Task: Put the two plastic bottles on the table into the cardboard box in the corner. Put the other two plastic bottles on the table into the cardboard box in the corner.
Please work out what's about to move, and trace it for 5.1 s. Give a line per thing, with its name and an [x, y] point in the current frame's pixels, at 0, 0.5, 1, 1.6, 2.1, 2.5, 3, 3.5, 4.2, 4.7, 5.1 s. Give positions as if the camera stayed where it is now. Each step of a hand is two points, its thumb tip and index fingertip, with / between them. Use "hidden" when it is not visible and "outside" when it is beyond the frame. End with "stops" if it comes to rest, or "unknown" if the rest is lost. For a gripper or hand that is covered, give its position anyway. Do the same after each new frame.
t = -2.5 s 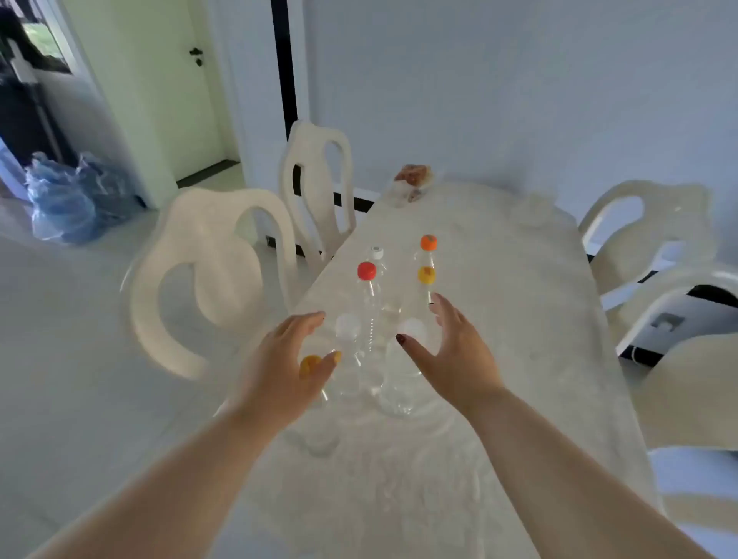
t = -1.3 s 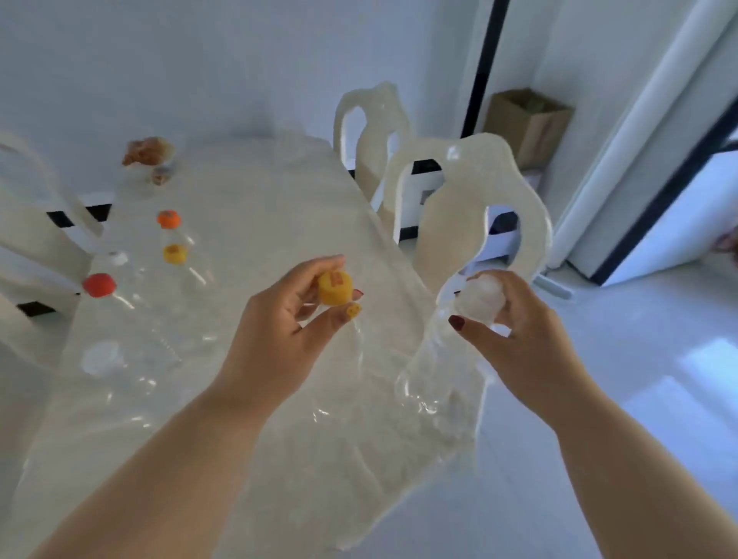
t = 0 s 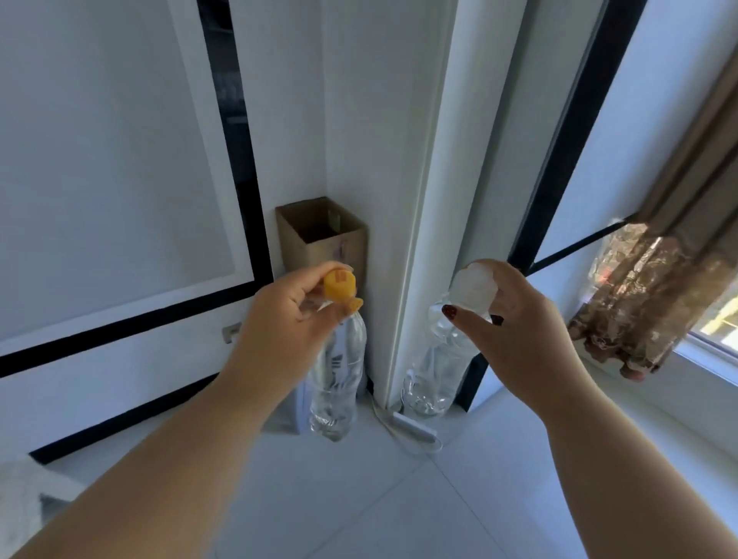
clear bottle with yellow cap: [338, 363] [329, 181] [302, 161] [299, 212] [298, 223] [296, 221] [295, 223] [295, 223] [295, 223] [295, 223] hidden
clear bottle with translucent cap: [444, 352] [372, 181] [323, 162] [318, 212] [319, 223] stops
left hand: [360, 304]/[356, 272] [330, 165]/[327, 151] [305, 153]/[304, 142] [301, 208]/[300, 203] [291, 216]/[292, 214] [297, 214]/[293, 208] [290, 183]/[285, 174] [293, 172]/[282, 156] [154, 282]/[184, 254] unknown
right hand: [447, 309]/[460, 271] [367, 172]/[369, 154] [323, 157]/[327, 149] [318, 212]/[317, 207] [322, 219]/[320, 216] [317, 213]/[319, 204] [318, 177]/[321, 169] [325, 166]/[325, 151] [305, 259]/[296, 236] outside/[307, 532] unknown

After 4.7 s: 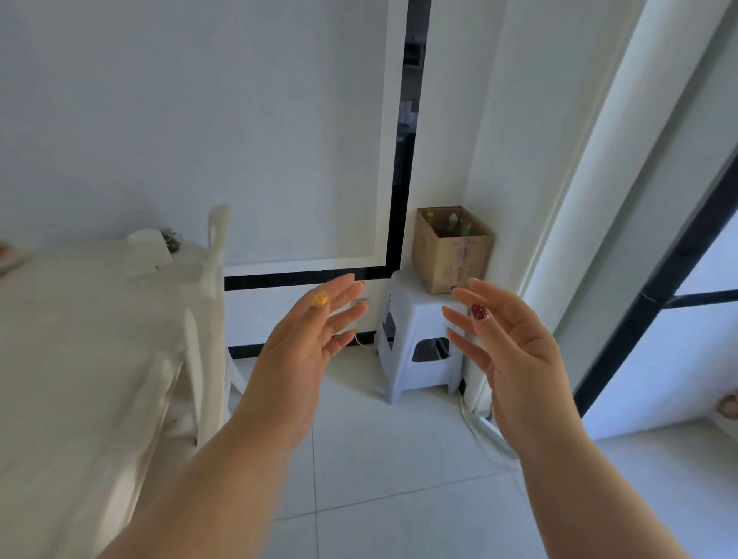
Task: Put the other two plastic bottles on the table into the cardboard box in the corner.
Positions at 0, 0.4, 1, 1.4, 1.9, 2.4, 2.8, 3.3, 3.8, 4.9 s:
clear bottle with wide white cap: hidden hidden outside outside outside outside outside hidden hidden [475, 284]
clear bottle with yellow cap: hidden hidden outside outside outside outside outside hidden hidden [575, 318]
left hand: [323, 299]/[355, 276] outside/[233, 510] unknown
right hand: [479, 319]/[472, 289] outside/[497, 513] unknown

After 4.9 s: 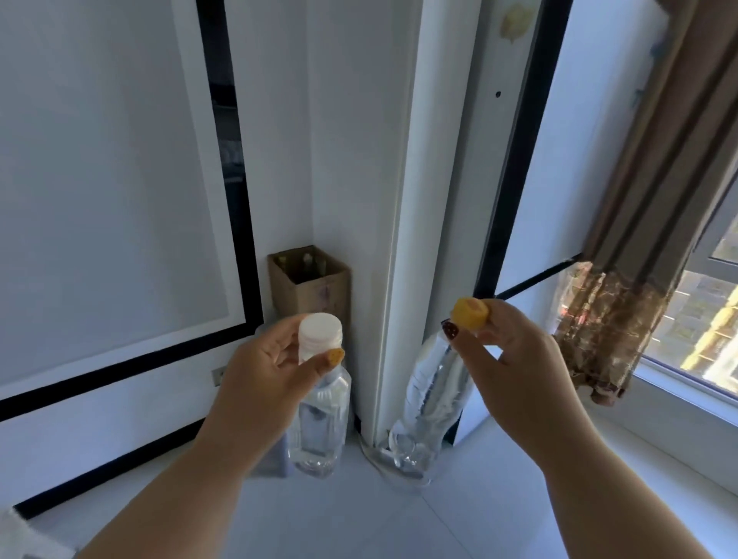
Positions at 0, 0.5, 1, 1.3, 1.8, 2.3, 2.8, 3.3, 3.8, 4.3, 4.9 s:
clear bottle with wide white cap: [319, 403] [320, 234] [296, 220] [298, 245] [297, 275] hidden hidden hidden [294, 282] stops
clear bottle with yellow cap: [436, 394] [366, 226] [320, 211] [314, 239] [316, 271] stops
left hand: [337, 364]/[330, 328] [325, 220]/[315, 208] [302, 212]/[295, 203] [304, 244]/[299, 235] [298, 275]/[297, 271] [290, 278]/[293, 275] [291, 281]/[291, 283] [291, 283]/[293, 279] [293, 256]/[286, 250] [267, 213]/[267, 215] [232, 186]/[254, 186]
right hand: [452, 329]/[455, 326] [368, 204]/[369, 204] [322, 199]/[325, 199] [313, 230]/[315, 232] [317, 266]/[316, 265] [318, 269]/[317, 268] [315, 268]/[314, 267] [315, 268]/[314, 267] [311, 265]/[310, 257] [312, 218]/[311, 210] [339, 180]/[328, 176]

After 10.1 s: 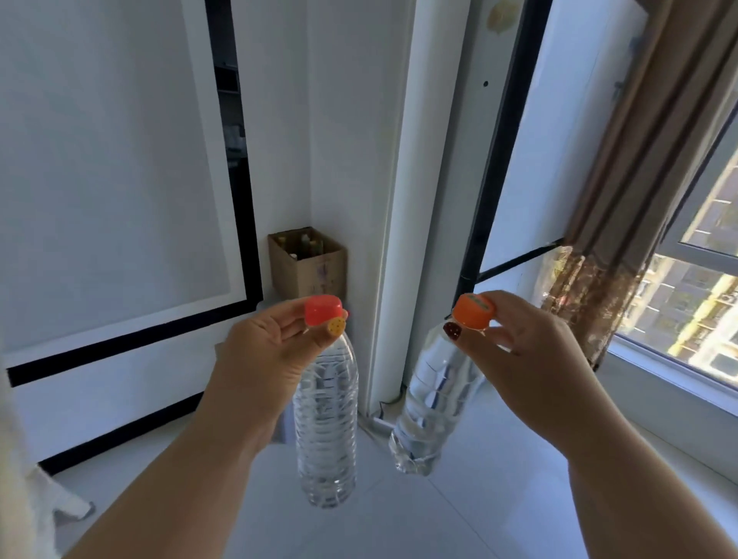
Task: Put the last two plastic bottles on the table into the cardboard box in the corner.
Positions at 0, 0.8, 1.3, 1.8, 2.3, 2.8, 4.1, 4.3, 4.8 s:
ribbed clear bottle with red cap: [325, 406] [315, 196] [304, 204] [301, 250] [304, 264] [306, 263] stops
clear bottle with orange cap: [439, 390] [346, 193] [323, 204] [323, 253] [325, 259] [323, 260] [319, 242] [319, 242] hidden
left hand: [340, 332]/[340, 306] [316, 174]/[313, 169] [308, 199]/[307, 190] [306, 247]/[301, 241] [300, 262]/[302, 263] [306, 262]/[306, 264] [278, 202]/[283, 206] [271, 185]/[282, 187] [288, 171]/[300, 172]
right hand: [450, 330]/[453, 318] [348, 174]/[350, 173] [325, 194]/[326, 196] [322, 247]/[323, 246] [326, 255]/[326, 251] [325, 256]/[322, 256] [315, 200]/[313, 200] [323, 184]/[317, 185] [352, 173]/[340, 168]

